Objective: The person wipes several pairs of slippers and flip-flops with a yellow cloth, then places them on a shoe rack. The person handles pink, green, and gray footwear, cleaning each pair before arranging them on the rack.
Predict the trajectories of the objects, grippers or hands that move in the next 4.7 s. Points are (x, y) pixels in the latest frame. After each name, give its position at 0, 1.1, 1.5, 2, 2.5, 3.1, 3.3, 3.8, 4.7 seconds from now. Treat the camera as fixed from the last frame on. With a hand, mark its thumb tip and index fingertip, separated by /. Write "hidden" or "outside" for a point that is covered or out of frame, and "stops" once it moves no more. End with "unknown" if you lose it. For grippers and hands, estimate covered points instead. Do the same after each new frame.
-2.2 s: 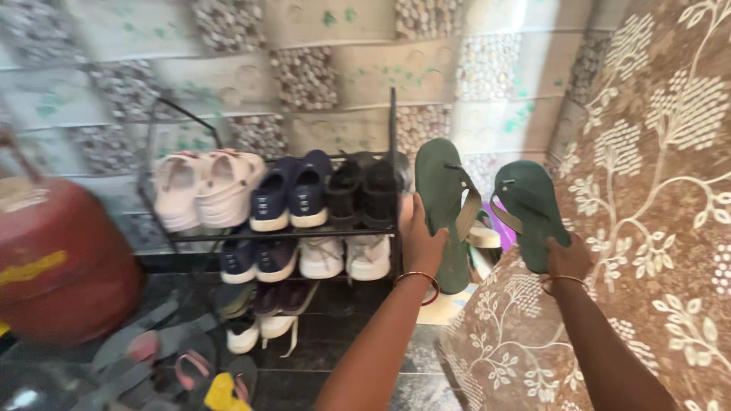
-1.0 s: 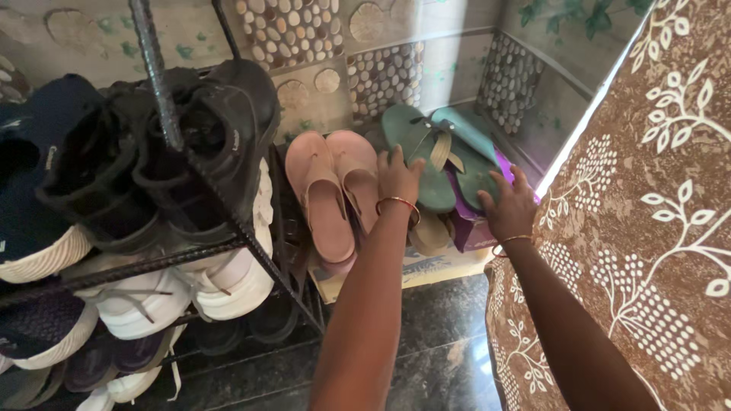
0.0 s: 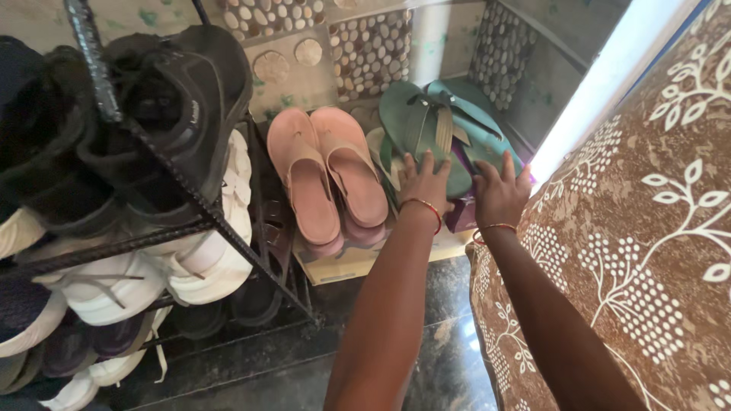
green flip-flop: (419, 134) (347, 210) stops
green flip-flop: (475, 129) (236, 311) hidden hidden hidden hidden hidden hidden hidden
left hand: (452, 209)/(448, 155) outside outside outside outside outside outside outside outside
right hand: (475, 177)/(481, 161) outside outside outside outside outside outside outside outside/(54, 409)

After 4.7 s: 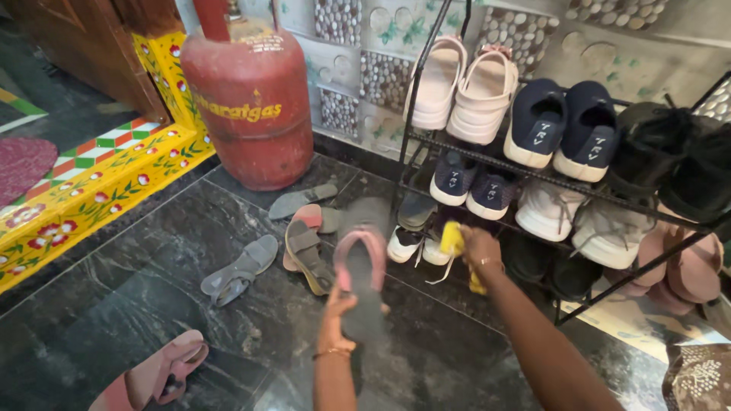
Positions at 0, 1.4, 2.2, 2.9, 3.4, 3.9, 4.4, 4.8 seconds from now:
yellow cloth: (456, 244) (394, 301) (408, 329) (413, 326) (409, 265) (431, 287) (412, 318) (449, 214)
dark flip-flop with pink straps: (362, 268) (350, 314) stops
dark flip-flop with pink straps: (366, 264) (366, 264) (366, 264) (374, 282) (398, 255) (407, 236) (371, 256) (427, 277)
left hand: (354, 302)/(352, 275) (347, 348)/(330, 336) (373, 325)/(360, 316) (377, 297)/(377, 289) (385, 270)/(402, 269) (378, 237)/(412, 238) (349, 258)/(389, 254) (384, 262)/(437, 263)
right hand: (463, 231)/(464, 245) (381, 300)/(400, 288) (400, 321)/(416, 302) (404, 343)/(406, 302) (413, 290)/(398, 264) (432, 314)/(418, 280) (426, 346)/(408, 315) (447, 244)/(441, 209)

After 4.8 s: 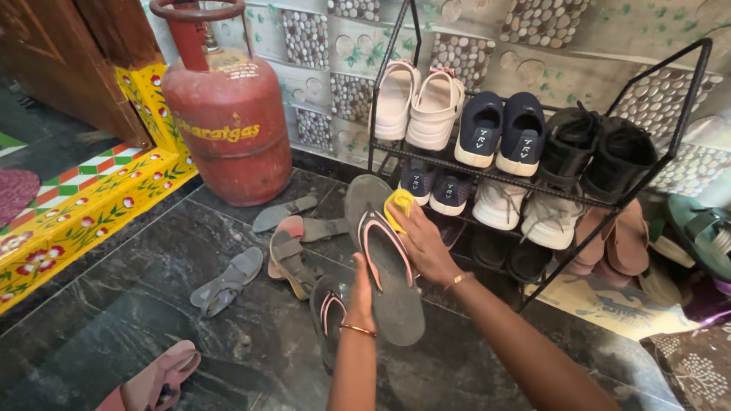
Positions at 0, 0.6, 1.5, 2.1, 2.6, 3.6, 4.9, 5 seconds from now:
yellow cloth: (399, 207) (380, 207) (383, 274) (354, 237) (388, 304) (399, 314) stops
dark flip-flop with pink straps: (328, 317) (328, 317) (328, 317) (328, 317) (328, 316) (330, 314) outside outside
dark flip-flop with pink straps: (385, 258) (404, 267) (336, 256) (368, 253) (306, 267) (341, 263) outside outside
left hand: (351, 253)/(397, 251) (382, 257)/(419, 266) (314, 262)/(347, 258) (353, 261)/(370, 258) (294, 277)/(322, 267) (346, 350)/(331, 356) outside/(711, 224) (728, 236)/(694, 220)
right hand: (401, 233)/(394, 204) (392, 220)/(385, 211) (388, 286)/(383, 271) (356, 258)/(358, 238) (380, 302)/(376, 290) (369, 289)/(368, 278) outside outside

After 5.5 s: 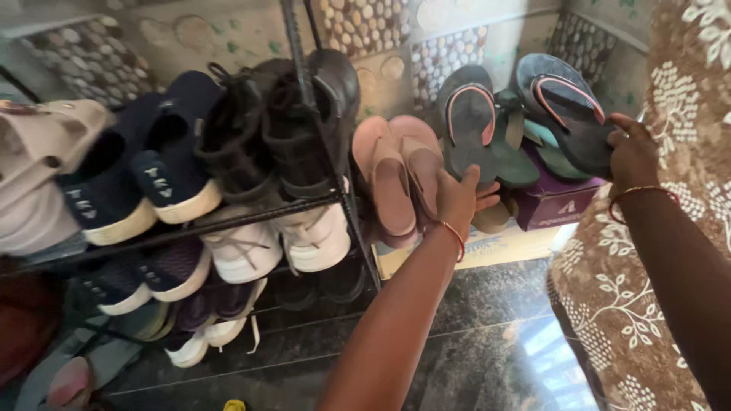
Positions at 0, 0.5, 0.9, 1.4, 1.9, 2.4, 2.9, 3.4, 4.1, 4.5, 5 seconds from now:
yellow cloth: (234, 405) (234, 405) (234, 405) (234, 405) (234, 405) (234, 405) (234, 405) outside outside outside outside
dark flip-flop with pink straps: (469, 123) (482, 134) (483, 133) (474, 148) (474, 148) hidden hidden hidden hidden hidden hidden
dark flip-flop with pink straps: (565, 114) (536, 134) (535, 132) (520, 140) (520, 140) hidden hidden hidden hidden hidden hidden
left hand: (476, 169)/(464, 166) (505, 166)/(463, 151) (503, 183)/(469, 148) (489, 178)/(465, 130) (188, 287)/(62, 225) outside outside outside outside outside outside
right hand: (610, 135)/(609, 116) (549, 155)/(549, 133) (536, 176)/(555, 133) (506, 158)/(526, 109) (206, 290)/(182, 198) outside outside outside outside outside outside

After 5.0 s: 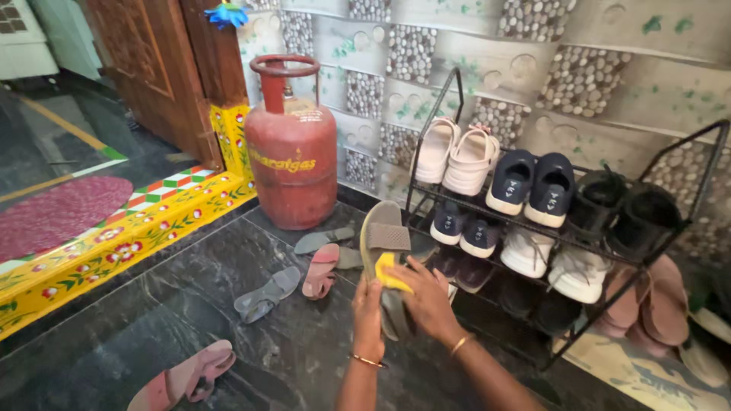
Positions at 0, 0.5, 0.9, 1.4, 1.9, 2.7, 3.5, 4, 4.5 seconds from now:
yellow cloth: (392, 274) (379, 274) (372, 278) (421, 256) (403, 269) (397, 246) (427, 291) (384, 300) (377, 274)
gray strapped sandal: (386, 257) (397, 264) (386, 259) (387, 264) (417, 252) (404, 270) (380, 270) (357, 269) (383, 285)
left hand: (379, 281)/(380, 266) (380, 288)/(381, 275) (383, 287)/(385, 278) (368, 276)/(376, 262) (406, 288)/(405, 275) (385, 286)/(391, 273) (358, 289)/(372, 282) (347, 295)/(354, 283) (360, 299)/(371, 288)
right hand: (402, 295)/(390, 269) (391, 296)/(380, 280) (384, 287)/(376, 270) (427, 262)/(415, 251) (392, 286)/(384, 261) (393, 264)/(395, 248) (436, 290)/(430, 284) (391, 328)/(377, 304) (390, 286)/(382, 271)

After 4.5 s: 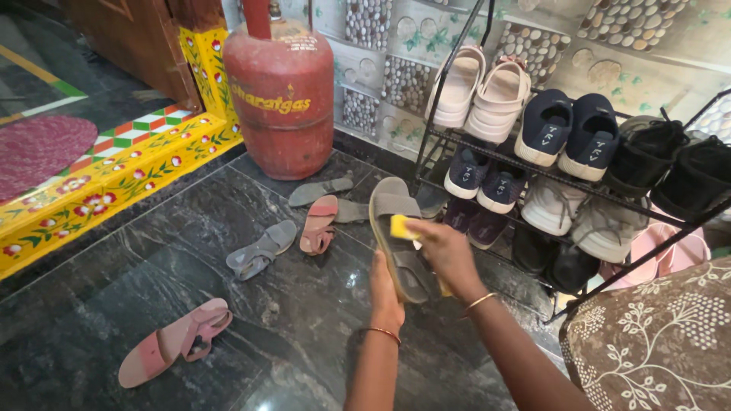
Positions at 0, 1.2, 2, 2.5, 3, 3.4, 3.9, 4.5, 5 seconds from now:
yellow cloth: (404, 228) (385, 286) (356, 279) (355, 278) (359, 278) (382, 245) (448, 234) (445, 201) (387, 256)
gray strapped sandal: (401, 239) (359, 291) (351, 279) stops
gray strapped sandal: (262, 250) (262, 250) (283, 239) (308, 256) (303, 270) (374, 223) (446, 245) (450, 251) (388, 246)
left hand: (377, 252)/(387, 241) (352, 295)/(354, 293) (277, 269)/(260, 246) (297, 259)/(284, 262) (320, 291)/(306, 300) (374, 261)/(363, 255) (431, 280)/(414, 265) (444, 294)/(423, 263) (382, 268)/(384, 263)
right hand: (416, 242)/(407, 224) (397, 278)/(390, 271) (347, 306)/(347, 284) (345, 305)/(346, 283) (357, 295)/(356, 280) (376, 264)/(373, 244) (421, 254)/(425, 227) (403, 236)/(431, 196) (389, 277)/(385, 274)

